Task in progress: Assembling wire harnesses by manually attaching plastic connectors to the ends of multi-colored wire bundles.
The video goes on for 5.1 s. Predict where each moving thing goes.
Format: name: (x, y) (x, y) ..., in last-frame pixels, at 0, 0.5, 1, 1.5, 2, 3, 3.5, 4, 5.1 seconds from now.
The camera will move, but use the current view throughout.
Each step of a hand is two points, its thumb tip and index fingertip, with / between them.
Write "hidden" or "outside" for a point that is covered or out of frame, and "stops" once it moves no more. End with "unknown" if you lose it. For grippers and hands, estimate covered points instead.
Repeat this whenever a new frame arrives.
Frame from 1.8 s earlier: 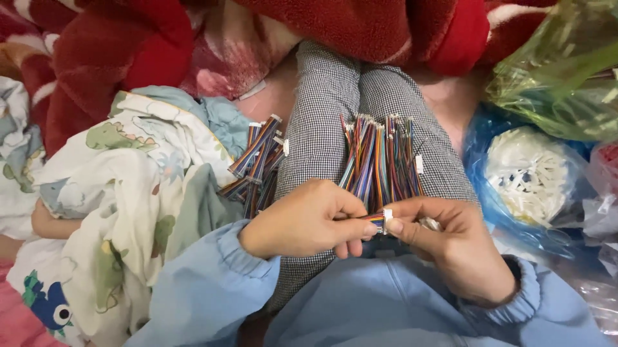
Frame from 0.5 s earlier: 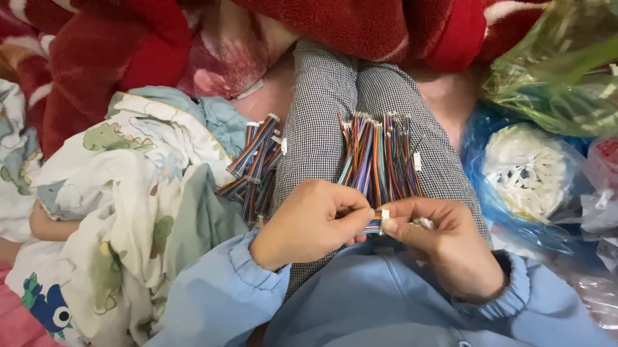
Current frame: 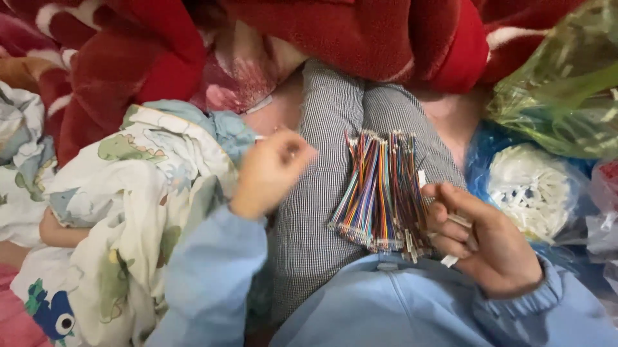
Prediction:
multicolored wire bundle with white connector: (317, 191) (269, 152) stops
multicolored wire bundle: hidden (388, 188) (366, 187) (350, 210) (358, 249) (357, 256) (355, 252) (354, 252) (350, 256)
handful of white plastic connectors: (456, 236) (440, 246) (422, 257) (416, 270) hidden hidden hidden hidden (406, 222)
left hand: (315, 150)/(309, 152) (376, 245)/(358, 240) (394, 241)/(394, 262) (343, 183)/(358, 190) (402, 218)/(394, 241) (392, 231)/(397, 241) (389, 224)/(390, 238) (388, 223)/(390, 239) (383, 233)/(387, 242)
right hand: (442, 188)/(423, 193) (379, 263)/(400, 295) (383, 253)/(387, 274) (377, 273)/(377, 289) (395, 205)/(386, 200) (397, 201)/(433, 245) (402, 208)/(395, 242) (401, 209)/(428, 250) (414, 210)/(382, 187)

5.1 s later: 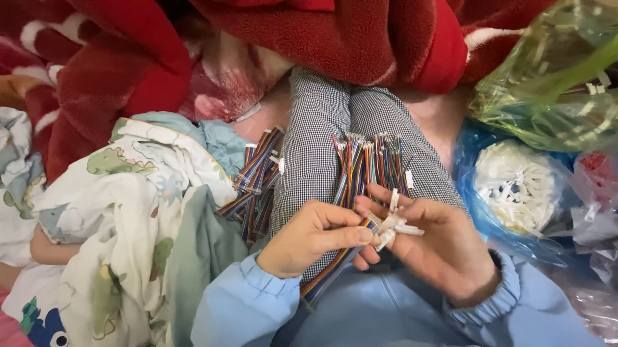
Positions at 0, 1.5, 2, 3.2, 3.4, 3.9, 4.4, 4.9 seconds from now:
multicolored wire bundle: (340, 260) (346, 257) (335, 256) (331, 259) stops
handful of white plastic connectors: (394, 225) hidden hidden (417, 230) stops
white plastic connector: hidden (376, 216) (388, 229) (384, 235) stops
left hand: (370, 236)/(376, 245) (381, 245)/(389, 254) (373, 251)/(372, 260) (371, 255)/(364, 267) (368, 255)/(368, 265) (369, 256)/(366, 266) (366, 254)/(365, 265) (368, 254)/(361, 266)
right hand: (400, 212)/(369, 191) (397, 228)/(370, 209) (396, 231)/(377, 224) (391, 238)/(373, 227) (390, 237)/(371, 228) (391, 237)/(373, 224) (389, 236)/(373, 223) (385, 238)/(369, 229)

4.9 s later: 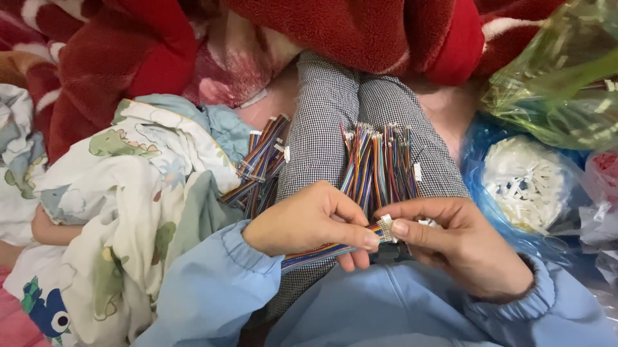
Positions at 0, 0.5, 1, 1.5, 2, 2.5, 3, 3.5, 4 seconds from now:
multicolored wire bundle: (334, 250) (333, 251) (334, 254) (334, 255) (340, 251) (337, 247) (342, 240) (344, 238) (257, 147)
handful of white plastic connectors: (426, 224) (428, 227) (429, 229) (425, 230) (425, 236) (423, 239) (425, 231) (422, 232) hidden
white plastic connector: (388, 227) (386, 229) (385, 231) (384, 232) (384, 232) (383, 237) (386, 226) (384, 224) (279, 116)
left hand: (377, 243)/(369, 255) (374, 247)/(367, 259) (377, 249)/(367, 262) (378, 250)/(364, 263) (378, 243)/(367, 259) (375, 245)/(358, 264) (383, 238)/(368, 255) (374, 234)/(355, 250) (266, 140)/(272, 139)
right hand: (394, 228)/(377, 218) (393, 236)/(377, 223) (391, 236)/(377, 226) (394, 237)/(378, 225) (386, 238)/(378, 230) (386, 243)/(378, 235) (389, 229)/(384, 228) (388, 230)/(380, 222) (436, 182)/(416, 185)

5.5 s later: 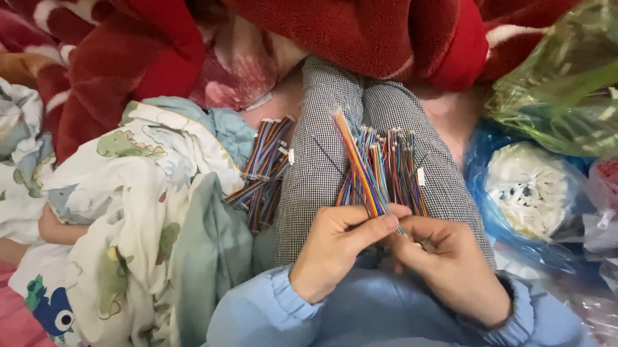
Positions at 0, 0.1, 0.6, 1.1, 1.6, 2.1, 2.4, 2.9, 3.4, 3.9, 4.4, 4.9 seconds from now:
multicolored wire bundle: (367, 173) (359, 175) (360, 184) (364, 178) (363, 173) (338, 207) (363, 248) (360, 246) (361, 237) (362, 244) (363, 247) (365, 255)
left hand: (395, 222)/(407, 217) (390, 218)/(403, 215) (367, 187)/(385, 191) (390, 215)/(405, 217) (386, 204)/(400, 206) (343, 159)/(360, 177) (402, 226)/(398, 241) (395, 222)/(393, 237) (397, 223)/(390, 245) (396, 222)/(401, 235) (396, 224)/(401, 236) (401, 229)/(405, 241)
right hand: (389, 236)/(397, 268) (386, 244)/(384, 259) (384, 250)/(378, 260) (390, 240)/(402, 261) (385, 240)/(397, 258) (378, 252)/(363, 238) (403, 204)/(390, 212) (399, 210)/(391, 207) (401, 211)/(395, 216) (409, 197)/(440, 246) (406, 203)/(401, 226) (409, 208)/(383, 209)

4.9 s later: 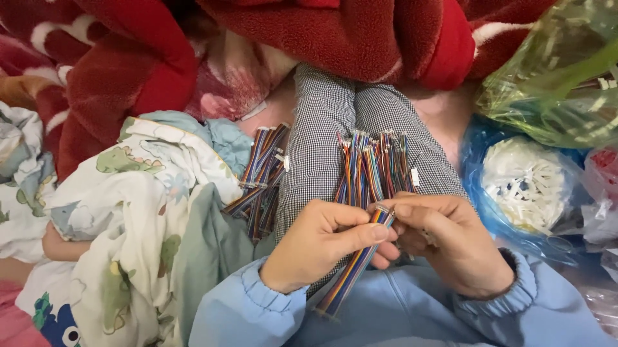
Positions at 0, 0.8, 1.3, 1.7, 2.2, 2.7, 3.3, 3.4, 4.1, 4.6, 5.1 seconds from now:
multicolored wire bundle: (356, 260) (354, 255) (355, 260) (337, 249) (351, 262) (347, 262) (341, 258) (339, 262) (336, 261) stops
handful of white plastic connectors: hidden hidden hidden (411, 224) (408, 233) (417, 245) (417, 252) (417, 258) (435, 261) stops
white plastic connector: hidden hidden hidden hidden (383, 224) (376, 227) (378, 234) (385, 231) (390, 239) stops
left hand: (388, 233)/(394, 244) (385, 228)/(388, 240) (384, 230)/(392, 241) (367, 224)/(373, 240) (381, 248)/(389, 254) (376, 247)/(385, 251) (377, 254)/(378, 265) (376, 261)/(375, 274) (371, 254)/(368, 267) (371, 256)/(366, 270) (369, 258)/(365, 272)
right hand: (398, 211)/(374, 213) (396, 199)/(376, 210) (395, 201)/(374, 214) (397, 214)/(378, 189) (403, 209)/(370, 206) (393, 232)/(376, 224) (390, 254)/(375, 234) (389, 242)/(378, 226) (397, 244)/(382, 232) (398, 246)/(383, 234) (397, 247)/(382, 240)

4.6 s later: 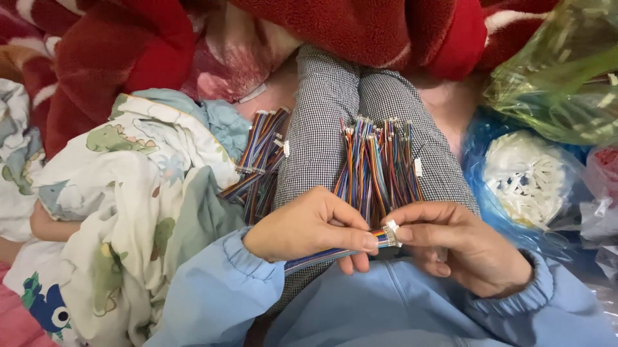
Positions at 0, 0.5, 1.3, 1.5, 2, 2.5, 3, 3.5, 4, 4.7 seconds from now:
white plastic connector: (393, 231) (394, 234) (392, 237) (391, 230) (392, 231) (391, 235) (392, 238) (393, 239) (396, 239) (410, 239)
right hand: (402, 236)/(387, 224) (401, 237)/(386, 230) (399, 241)/(382, 233) (399, 236)/(385, 224) (399, 237)/(385, 227) (400, 238)/(386, 228) (398, 241)/(382, 233) (399, 243)/(386, 236) (397, 232)/(389, 241) (403, 224)/(385, 230)

